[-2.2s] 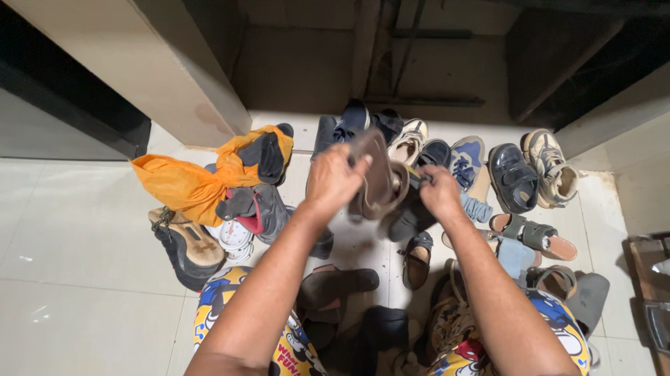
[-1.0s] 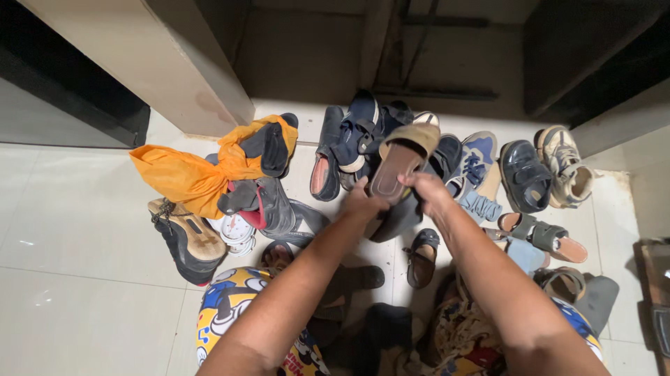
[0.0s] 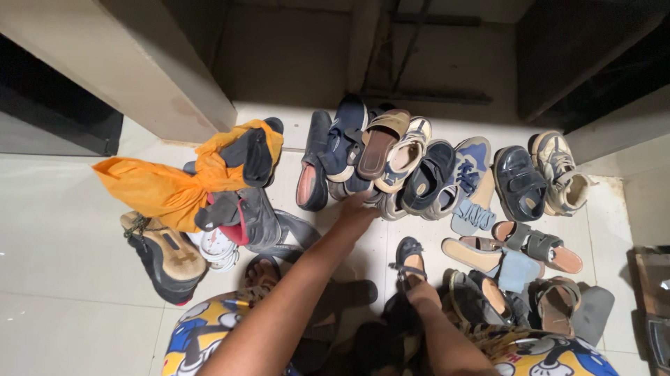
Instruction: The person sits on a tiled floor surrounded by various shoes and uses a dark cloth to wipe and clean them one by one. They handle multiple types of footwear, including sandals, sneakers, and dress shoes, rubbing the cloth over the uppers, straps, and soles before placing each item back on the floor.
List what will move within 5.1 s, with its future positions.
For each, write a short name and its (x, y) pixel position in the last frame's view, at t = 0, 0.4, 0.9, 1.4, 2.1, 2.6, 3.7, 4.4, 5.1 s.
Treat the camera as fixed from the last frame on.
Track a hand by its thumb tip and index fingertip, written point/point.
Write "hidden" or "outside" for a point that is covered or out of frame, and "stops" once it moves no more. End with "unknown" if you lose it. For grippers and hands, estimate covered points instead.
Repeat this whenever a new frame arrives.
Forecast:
dark gray cloth: (402, 311) (410, 264) (417, 269) (407, 214) (406, 199) (416, 199) (397, 204) (387, 211) (402, 222)
black Mary Jane shoe with buckle strap: (410, 265) (395, 241) (389, 188) (381, 162) (403, 176) (406, 179) (382, 167) (362, 157) (379, 158)
left hand: (379, 211)/(373, 195) (384, 211)/(378, 205) (383, 185)/(392, 203) (386, 179)/(385, 174) (402, 207)/(380, 181) (406, 218)/(397, 192) (378, 182)/(384, 174) (359, 167)/(369, 156) (359, 166)/(380, 157)
right hand: (410, 285)/(413, 279) (412, 240)/(409, 240) (405, 224)/(399, 219) (411, 213)/(411, 181) (404, 200)/(417, 179) (417, 189)/(427, 175) (395, 200)/(398, 186) (393, 214)/(391, 198) (425, 186)/(417, 174)

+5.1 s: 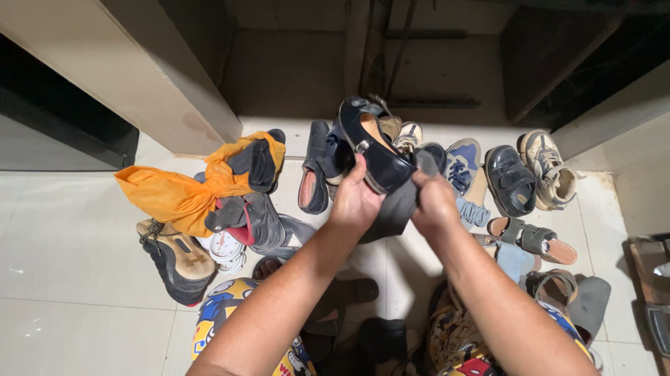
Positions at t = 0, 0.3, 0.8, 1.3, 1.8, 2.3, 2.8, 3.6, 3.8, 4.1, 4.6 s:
dark gray cloth: (397, 205) (405, 204) (387, 192) (422, 178) (395, 191) (423, 168) (457, 161) (427, 173) (446, 172) (460, 186) (431, 168)
black Mary Jane shoe with buckle strap: (373, 144) (387, 140) (382, 143) (401, 165) (380, 140) (398, 158) (412, 173) (404, 186) (405, 188) (401, 167) (408, 187)
left hand: (355, 154)/(374, 145) (365, 154)/(384, 155) (365, 159)/(370, 156) (387, 197)/(396, 166) (367, 175)/(371, 147) (382, 191)/(393, 166) (373, 196)/(388, 168) (368, 197)/(386, 165) (363, 192)/(381, 163) (362, 183)/(373, 152) (401, 178)/(379, 166)
right hand: (417, 169)/(409, 159) (418, 167)/(409, 155) (387, 188)/(385, 164) (426, 151)/(432, 140) (393, 180)/(395, 172) (418, 160)/(422, 157) (456, 141)/(459, 130) (426, 167)/(416, 152) (446, 161)/(441, 147) (459, 150)/(456, 138) (417, 164)/(417, 156)

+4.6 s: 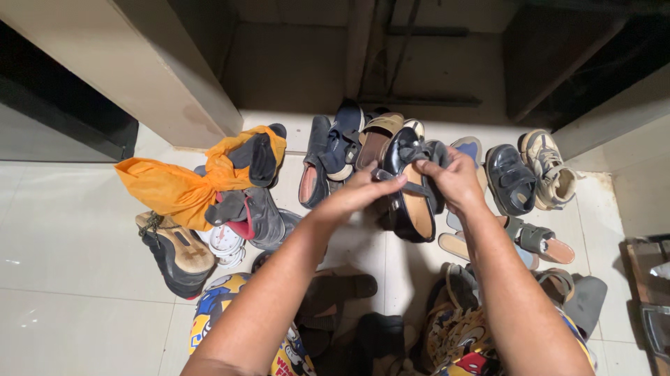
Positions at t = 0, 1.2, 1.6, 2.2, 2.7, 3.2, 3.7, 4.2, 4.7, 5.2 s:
dark gray cloth: (432, 167) (429, 172) (416, 174) (423, 185) (444, 160) (436, 168) (433, 169) (416, 170) (412, 158) (407, 156)
black Mary Jane shoe with buckle strap: (409, 186) (392, 174) (391, 176) (390, 173) (401, 175) (399, 185) (402, 177) (398, 178) stops
left hand: (402, 176)/(380, 164) (395, 166)/(388, 144) (392, 167)/(386, 143) (391, 170)/(383, 137) (384, 163)/(384, 140) (376, 153)/(393, 147) (380, 153)/(394, 144) (379, 155)/(392, 147) stops
right hand: (419, 163)/(418, 155) (432, 148)/(431, 136) (413, 166)/(404, 150) (422, 168)/(412, 153) (443, 148)/(444, 132) (445, 152)/(442, 137) (439, 147)/(440, 146) (413, 167)/(406, 148) (417, 172)/(406, 148) (416, 175)/(398, 150)

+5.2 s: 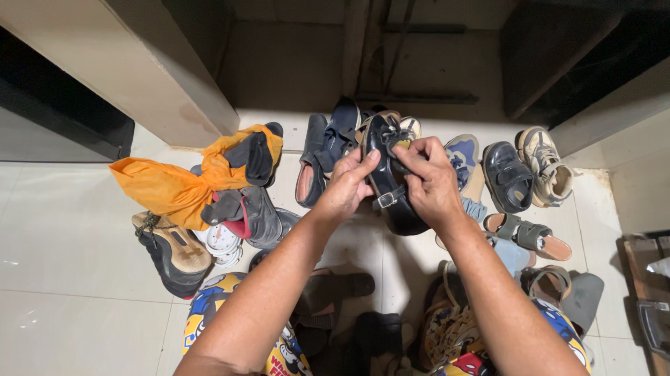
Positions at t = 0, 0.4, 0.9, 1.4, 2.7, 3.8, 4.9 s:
dark gray cloth: (402, 155) (428, 162) (403, 148) (413, 185) (429, 179) (438, 180) (416, 185)
black Mary Jane shoe with buckle strap: (390, 175) (395, 180) (388, 177) (385, 177) (384, 188) (385, 190) (381, 194)
left hand: (375, 153)/(387, 147) (382, 157)/(390, 145) (381, 158)/(381, 143) (389, 167)/(376, 136) (360, 142)/(393, 152) (363, 146)/(396, 157) (361, 148)/(399, 156)
right hand: (411, 173)/(394, 148) (437, 157)/(427, 128) (409, 174)/(394, 151) (406, 171)/(400, 153) (437, 154)/(434, 133) (439, 141)/(437, 133) (414, 155)/(412, 149)

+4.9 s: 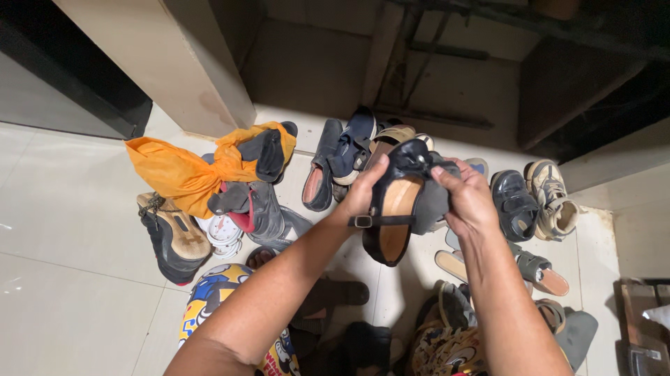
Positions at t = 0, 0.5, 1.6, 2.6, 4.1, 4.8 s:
dark gray cloth: (432, 198) (434, 186) (434, 197) (426, 176) (417, 203) (421, 201)
black Mary Jane shoe with buckle strap: (397, 203) (399, 202) (392, 192) (403, 199) (382, 181) (399, 201)
left hand: (383, 155)/(419, 167) (385, 155)/(413, 167) (379, 148)/(397, 154) (391, 161)/(399, 166) (358, 144)/(384, 149) (397, 169)/(398, 159)
right hand: (435, 168)/(433, 162) (425, 171)/(428, 162) (437, 168)/(437, 174) (425, 182)/(427, 157) (412, 192)/(406, 169) (427, 187)/(426, 153)

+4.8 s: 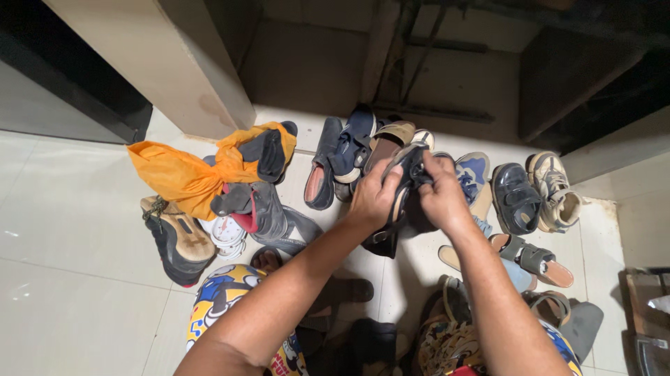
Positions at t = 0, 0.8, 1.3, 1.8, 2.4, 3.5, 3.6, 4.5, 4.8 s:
dark gray cloth: (420, 198) (415, 189) (424, 195) (407, 192) (401, 234) (397, 268) (392, 273) (374, 276) (378, 264)
black Mary Jane shoe with buckle strap: (397, 198) (385, 203) (390, 206) (382, 190) (362, 164) (386, 227) (387, 224) (361, 233) (361, 233)
dusty pink slide sandal: (321, 304) (321, 304) (321, 304) (321, 304) (321, 304) (321, 304) (321, 304) (321, 304) (351, 268)
left hand: (394, 167)/(395, 157) (390, 162)/(391, 167) (390, 161)/(398, 169) (362, 148)/(383, 162) (327, 129)/(352, 137) (389, 215)/(379, 219) (382, 230)/(375, 227) (321, 266)/(327, 251) (359, 251)/(355, 253)
right hand: (425, 184)/(423, 150) (427, 188)/(420, 149) (427, 183)/(425, 146) (401, 196)/(400, 160) (394, 223)/(387, 192) (390, 241)/(387, 244) (390, 243)/(388, 244) (371, 263)/(371, 253) (366, 265)/(367, 242)

